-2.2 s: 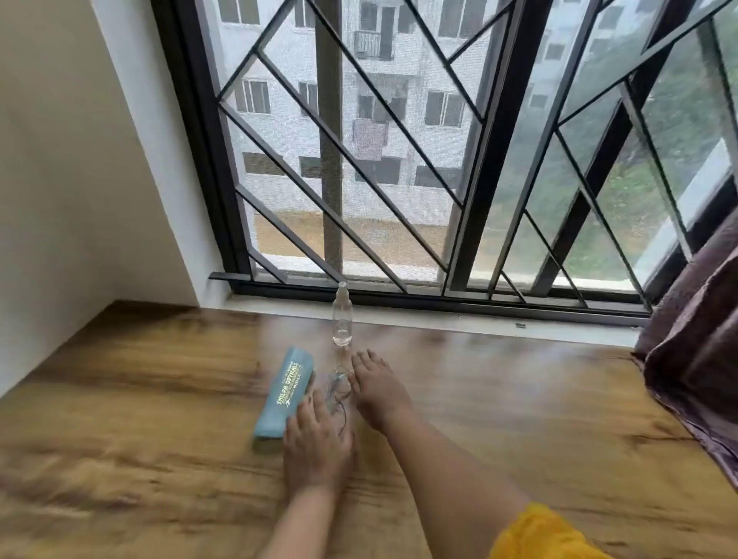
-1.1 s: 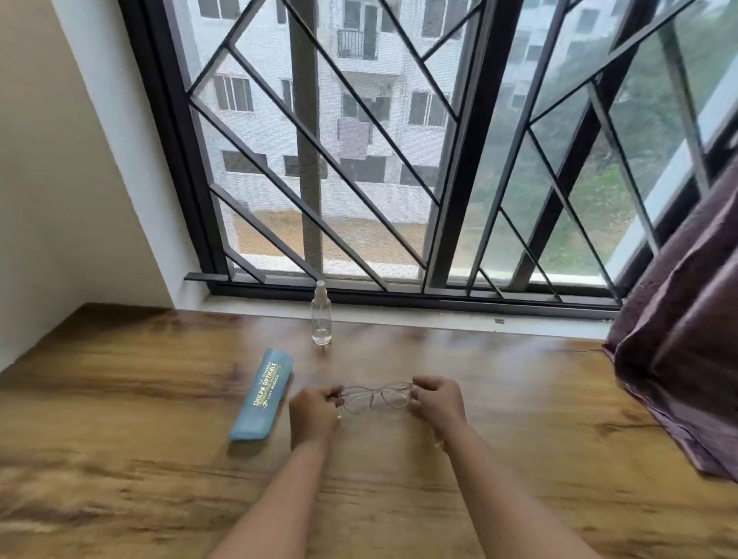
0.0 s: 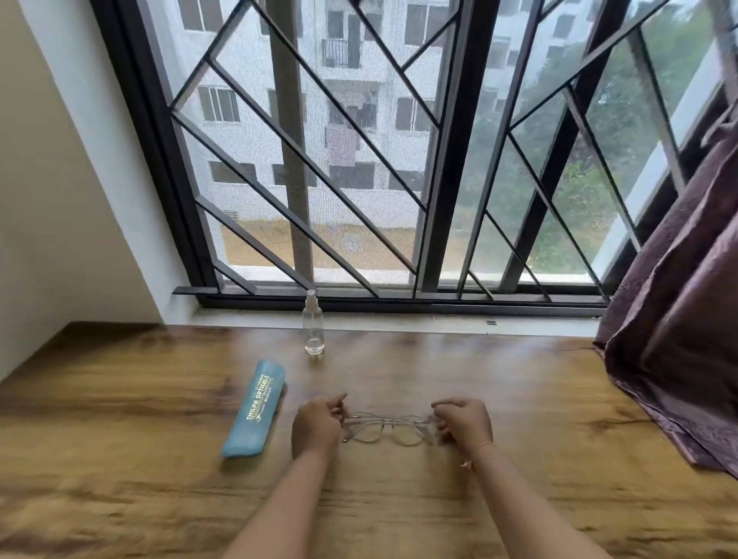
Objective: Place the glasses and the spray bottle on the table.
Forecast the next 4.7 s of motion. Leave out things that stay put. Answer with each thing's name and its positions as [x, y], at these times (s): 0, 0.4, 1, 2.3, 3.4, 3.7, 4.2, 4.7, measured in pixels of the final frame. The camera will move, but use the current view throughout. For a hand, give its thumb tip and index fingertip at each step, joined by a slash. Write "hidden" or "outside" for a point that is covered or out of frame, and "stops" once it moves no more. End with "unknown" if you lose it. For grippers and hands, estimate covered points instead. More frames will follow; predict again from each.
thin-framed eyeglasses: [386, 429] [378, 428] [378, 428] [378, 428] [378, 428] [382, 431] [385, 385] [388, 383]
clear spray bottle: [314, 326] [314, 326] [314, 321] [490, 407] [474, 391] stops
left hand: [333, 417]/[347, 395] [308, 325]/[296, 309] [321, 312]/[312, 302] [487, 395]/[490, 382] [324, 427]/[332, 423] [339, 424]/[345, 407] [381, 414]/[380, 398] [362, 408]/[355, 408]
right hand: [433, 417]/[431, 417] [371, 361]/[377, 355] [314, 348]/[319, 335] [465, 424]/[467, 407] [438, 440]/[428, 417] [429, 438]/[416, 421] [393, 432]/[389, 416] [427, 400]/[431, 385]

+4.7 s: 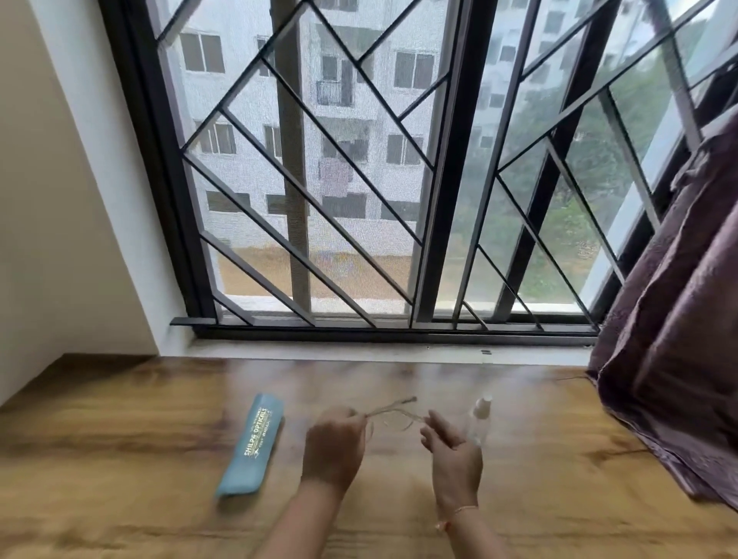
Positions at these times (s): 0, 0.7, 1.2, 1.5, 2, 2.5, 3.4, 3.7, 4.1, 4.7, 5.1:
thin-framed eyeglasses: [389, 416] [383, 435] [373, 433] [361, 432] [380, 425] [384, 429] [391, 415] [385, 431] [386, 450] stops
left hand: [363, 442]/[356, 442] [356, 427]/[364, 431] [329, 414]/[333, 399] [333, 412]/[336, 397] [331, 406]/[334, 387] [331, 408]/[313, 393] [371, 443]/[378, 436] [343, 434]/[349, 431] [343, 441]/[347, 443] stops
right hand: [427, 434]/[431, 417] [424, 443]/[403, 430] [406, 439]/[397, 421] [383, 431]/[369, 425] [413, 407]/[412, 392] [427, 405]/[432, 391] [432, 398]/[434, 385] [431, 422]/[422, 412] [424, 446]/[413, 450] [427, 446]/[413, 440] [429, 448]/[415, 447]

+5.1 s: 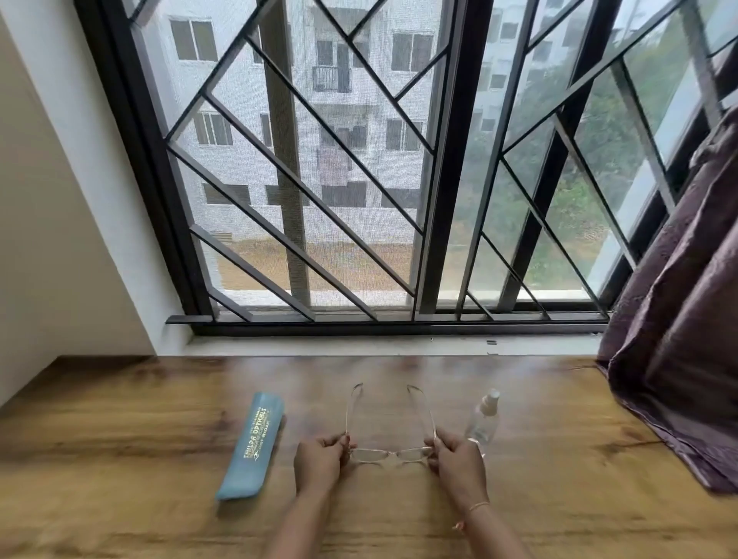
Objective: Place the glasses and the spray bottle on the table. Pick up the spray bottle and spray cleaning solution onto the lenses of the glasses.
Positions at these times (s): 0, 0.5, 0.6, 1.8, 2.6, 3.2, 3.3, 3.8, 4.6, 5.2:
thin-framed eyeglasses: [391, 449] [392, 449] [392, 449] [392, 412] [393, 397] [393, 395] [391, 395] [394, 396] [406, 393] [424, 322]
clear spray bottle: [482, 423] [482, 423] [482, 423] [482, 423] [480, 422] [479, 421] [479, 420] [481, 427] [468, 460] [448, 426]
left hand: [346, 439]/[351, 443] [328, 464]/[332, 436] [328, 468]/[337, 440] [343, 407]/[347, 393] [338, 398]/[346, 384] [340, 399]/[346, 385] [338, 398]/[344, 384] [341, 399]/[347, 385] [348, 393]/[362, 381] [369, 323]/[378, 313]
right hand: [434, 444]/[420, 444] [455, 454]/[444, 433] [452, 467]/[443, 444] [438, 409]/[434, 395] [466, 391]/[461, 368] [458, 422]/[501, 377] [465, 409]/[512, 369] [460, 404]/[511, 336] [444, 440]/[465, 376] [418, 394]/[446, 326]

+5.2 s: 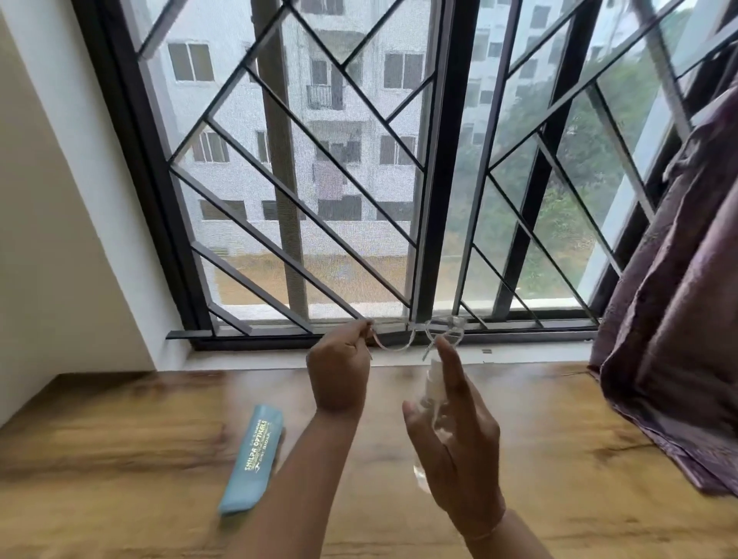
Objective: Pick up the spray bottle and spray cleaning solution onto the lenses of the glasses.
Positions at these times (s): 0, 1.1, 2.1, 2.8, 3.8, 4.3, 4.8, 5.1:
thin-framed eyeglasses: [417, 331] [415, 310] [408, 320] [391, 318] [363, 317] [391, 338] [405, 326] [409, 331]
clear spray bottle: [434, 417] [497, 410] [506, 412] [544, 450] [567, 439] stops
left hand: [366, 333]/[374, 323] [353, 311]/[364, 297] [348, 319]/[358, 306] [340, 330]/[344, 312] [408, 369]/[409, 356] [342, 324]/[347, 305] [356, 329]/[361, 319] [357, 319]/[362, 313]
right hand: [412, 398]/[437, 333] [479, 375]/[507, 327] [476, 402]/[513, 370] [515, 447]/[556, 414] [428, 349]/[421, 351] [456, 337]/[446, 332] [470, 333]/[467, 321] [483, 323]/[466, 314]

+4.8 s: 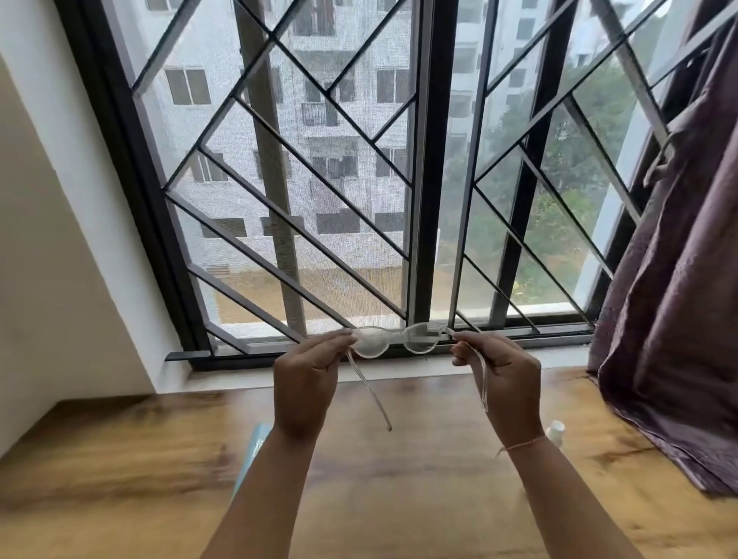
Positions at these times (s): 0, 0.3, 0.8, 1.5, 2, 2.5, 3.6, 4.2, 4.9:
thin-framed eyeglasses: [397, 340] [401, 346] [393, 354] [391, 336] [399, 339] [394, 339] [389, 349] [387, 355] [385, 363]
clear spray bottle: [551, 443] [551, 443] [551, 443] [515, 460] [417, 417] [448, 424] [520, 432] [539, 453] [542, 458]
left hand: [348, 345]/[353, 335] [349, 335]/[354, 329] [339, 345]/[350, 337] [333, 335]/[341, 330] [340, 340]/[347, 333] [337, 341]/[346, 335] [332, 348]/[342, 340] [327, 351]/[338, 343] [323, 354]/[335, 344]
right hand: [462, 344]/[457, 333] [472, 334]/[455, 327] [515, 421]/[560, 398] [503, 458]/[545, 400] [399, 411]/[410, 345] [431, 407]/[454, 348] [499, 416]/[539, 373] [513, 452]/[538, 405] [509, 438]/[557, 403]

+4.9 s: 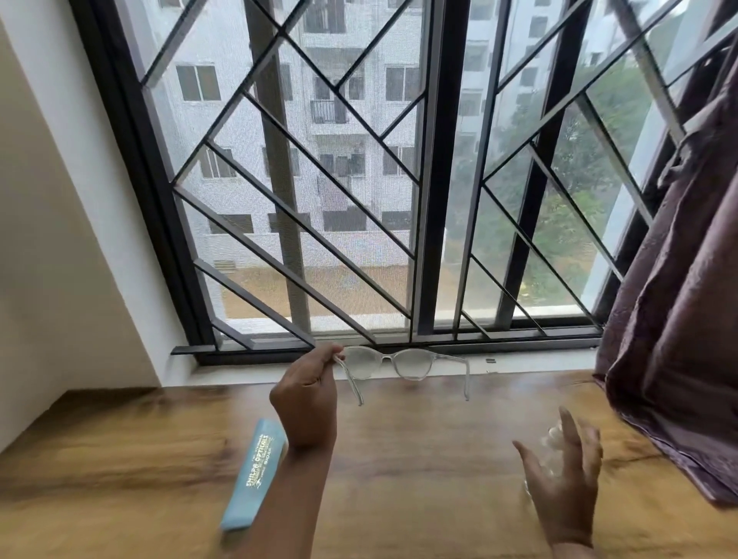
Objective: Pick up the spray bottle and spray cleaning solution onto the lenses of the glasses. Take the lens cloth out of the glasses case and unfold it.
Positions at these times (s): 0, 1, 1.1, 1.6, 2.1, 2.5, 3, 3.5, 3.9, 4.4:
thin-framed eyeglasses: [389, 362] [362, 412] [358, 424] [389, 434] [399, 471] [398, 473] [380, 442] stops
left hand: [326, 352]/[339, 342] [402, 420]/[405, 412] [404, 426]/[409, 419] [331, 439]/[344, 431] [347, 444]/[352, 444] [346, 449]/[353, 443] [295, 514]/[213, 492] [282, 513]/[202, 489] [290, 520]/[196, 494] [288, 530]/[237, 511]
right hand: [513, 441]/[562, 407] [406, 425]/[399, 404] [408, 427]/[398, 416] [438, 434]/[429, 433] [449, 474]/[443, 478] [449, 485]/[434, 467] [313, 466]/[296, 428] [283, 475]/[258, 462] [267, 442]/[241, 445] [259, 464]/[229, 426]

